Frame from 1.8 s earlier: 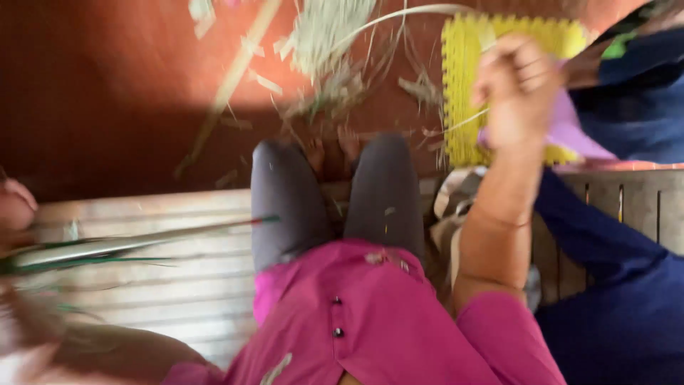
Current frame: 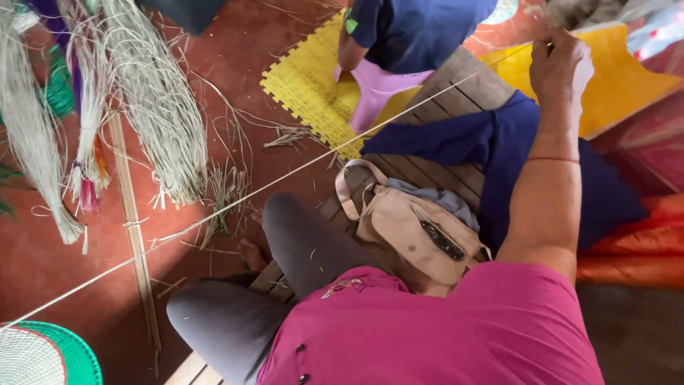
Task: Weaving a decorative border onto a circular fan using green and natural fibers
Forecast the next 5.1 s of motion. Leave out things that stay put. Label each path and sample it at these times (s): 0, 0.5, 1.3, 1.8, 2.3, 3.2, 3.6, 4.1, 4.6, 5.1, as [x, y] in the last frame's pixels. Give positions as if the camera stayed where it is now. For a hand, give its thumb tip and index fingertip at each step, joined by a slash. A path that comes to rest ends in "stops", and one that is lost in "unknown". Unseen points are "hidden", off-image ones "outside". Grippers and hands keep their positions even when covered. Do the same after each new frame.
round woven green and cream fan: hidden [74, 280] [261, 291] [242, 306] [246, 304] [260, 280] [259, 282] [250, 292] [257, 287] [280, 276]
long pale fiber strand: [294, 171] [270, 184] [186, 230] [165, 292] [184, 271] [191, 259] [187, 271] [192, 272] hidden hidden

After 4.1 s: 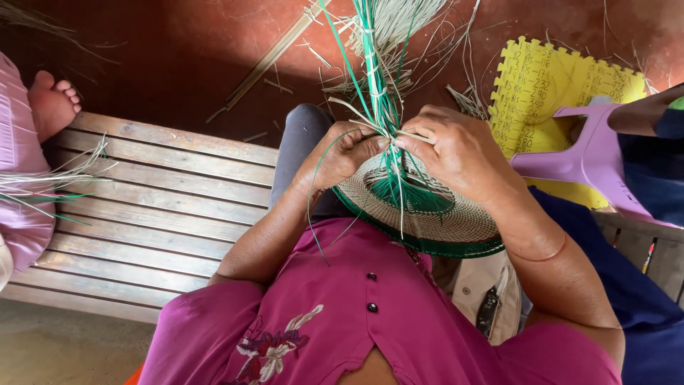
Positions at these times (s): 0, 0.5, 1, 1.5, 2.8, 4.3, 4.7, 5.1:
round woven green and cream fan: [415, 199] [416, 200] [429, 212] [412, 208] [417, 199] [408, 204] [417, 206] [423, 195]
left hand: [389, 141]/[381, 156] [385, 148]/[378, 157] [386, 156]/[389, 154] [388, 141]/[397, 135] [387, 140]/[383, 143] [382, 141]/[382, 144] [385, 138]/[366, 156] [371, 133]/[366, 137]
right hand: [400, 136]/[405, 138] [399, 137]/[405, 142] [400, 125]/[401, 124] [421, 158]/[392, 147] [406, 112]/[407, 113] [409, 159]/[405, 127] [403, 134]/[397, 139] [388, 121]/[372, 115]

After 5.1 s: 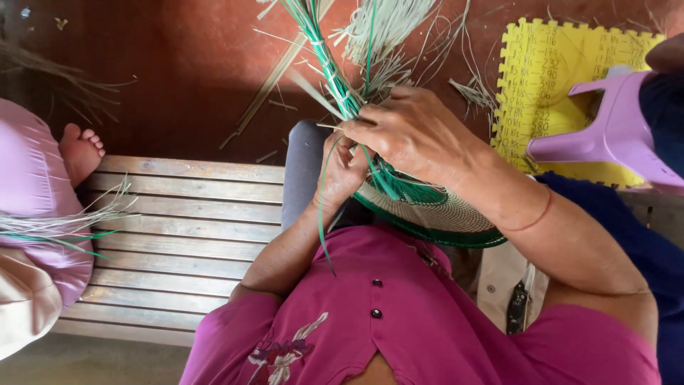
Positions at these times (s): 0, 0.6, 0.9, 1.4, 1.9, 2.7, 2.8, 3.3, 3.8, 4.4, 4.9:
round woven green and cream fan: [417, 198] [322, 176] [310, 187] [293, 214] [299, 210] [295, 208] [296, 209] [278, 217] [283, 213] [280, 217] [287, 216]
left hand: [360, 144]/[356, 148] [302, 67]/[281, 98] [313, 88]/[297, 112] [302, 131]/[300, 146] [300, 136]/[309, 141] [309, 119]/[319, 119] [310, 119]/[320, 113] [292, 121]/[300, 132] [300, 124]/[315, 129] [301, 129]/[309, 139] [311, 137]/[320, 139]
right hand: [369, 131]/[352, 129] [323, 225]/[308, 180] [286, 250]/[271, 204] [312, 157]/[310, 134] [331, 109]/[334, 111] [292, 119]/[291, 113] [302, 122]/[297, 115] [296, 168]/[285, 156] [305, 143]/[308, 139] [321, 167]/[313, 159] [314, 141]/[307, 136]

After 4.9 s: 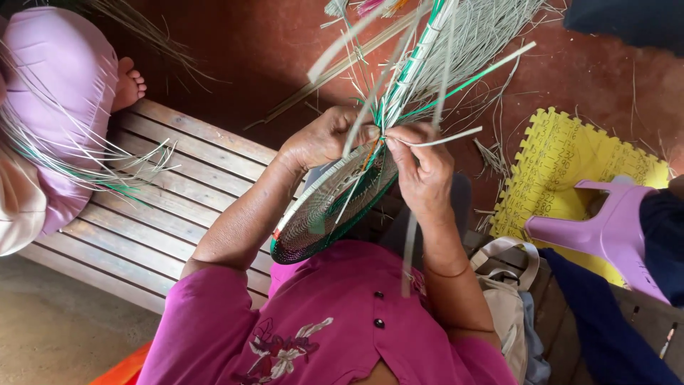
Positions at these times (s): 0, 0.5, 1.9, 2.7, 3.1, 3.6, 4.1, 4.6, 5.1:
round woven green and cream fan: [333, 201] [340, 201] [369, 177] [374, 190] [385, 193] [393, 191] [386, 192] [378, 189] [420, 216]
left hand: [378, 137]/[385, 140] [391, 137]/[394, 143] [388, 112]/[395, 117] [413, 136]/[415, 143] [413, 145]/[419, 148] [420, 145]/[423, 148] [397, 145]/[401, 146] [398, 141]/[390, 153] [406, 171]/[421, 159]
right hand: [388, 138]/[384, 132] [385, 115]/[381, 115] [379, 149]/[375, 146] [409, 148]/[408, 143] [421, 135]/[412, 133] [449, 122]/[441, 117] [405, 130]/[404, 129] [410, 175]/[397, 160] [433, 229]/[436, 206]

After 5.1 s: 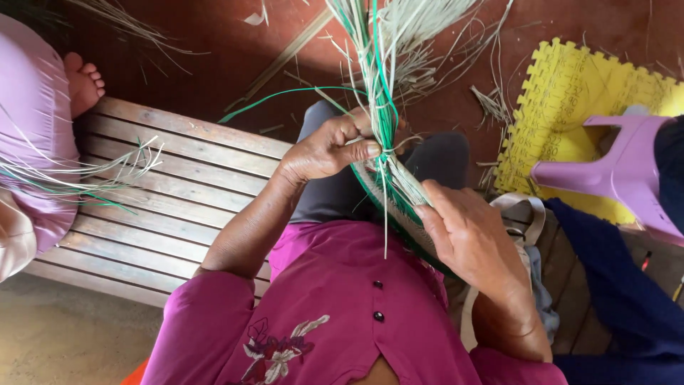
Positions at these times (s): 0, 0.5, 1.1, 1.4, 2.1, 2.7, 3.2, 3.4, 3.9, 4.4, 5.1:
round woven green and cream fan: [404, 201] [423, 226] [417, 218] [422, 220] [422, 205] [417, 202] [420, 195] [423, 195] [425, 195] [420, 193] [435, 197]
left hand: [383, 154]/[398, 137] [403, 165]/[419, 165] [401, 162]/[423, 159] [408, 168]/[431, 142] [431, 151]/[428, 155] [435, 147]/[441, 146] [440, 145]/[418, 149] [439, 146]/[414, 151] [438, 141]/[413, 148] [441, 135]/[410, 141] [436, 138]/[432, 150]
right hand: [419, 214]/[421, 187] [454, 175]/[448, 149] [434, 171]/[432, 161] [435, 147]/[438, 149] [449, 158]/[456, 154] [438, 118]/[455, 147] [449, 125]/[461, 148] [464, 152]/[468, 156] [448, 144]/[454, 144] [451, 120]/[448, 129] [508, 58]/[510, 64]

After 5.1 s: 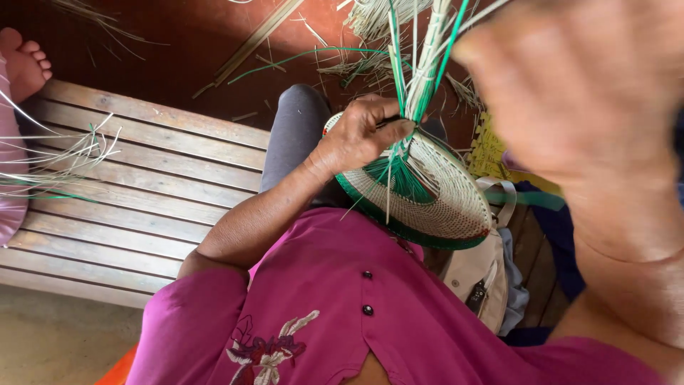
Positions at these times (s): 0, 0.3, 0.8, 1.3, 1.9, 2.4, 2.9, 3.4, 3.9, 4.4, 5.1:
round woven green and cream fan: [415, 184] [408, 186] [399, 194] [402, 196] [400, 188] stops
left hand: [415, 124]/[411, 136] [412, 122]/[382, 134] [381, 130]/[399, 129] [393, 133]/[385, 143] [412, 138]/[395, 148] [409, 134]/[398, 145] [413, 136]/[400, 146] [417, 136]/[401, 144] [418, 138]/[402, 145] [417, 135]/[401, 143] [412, 141]/[398, 147]
right hand: [489, 39]/[490, 46] [441, 110]/[441, 113] [406, 135]/[400, 132] [408, 126]/[404, 124] [420, 123]/[431, 136] [431, 123]/[425, 122] [435, 123]/[430, 123] [436, 119]/[434, 125] [442, 127]/[436, 130] [441, 131]/[435, 133] [406, 132]/[416, 134]

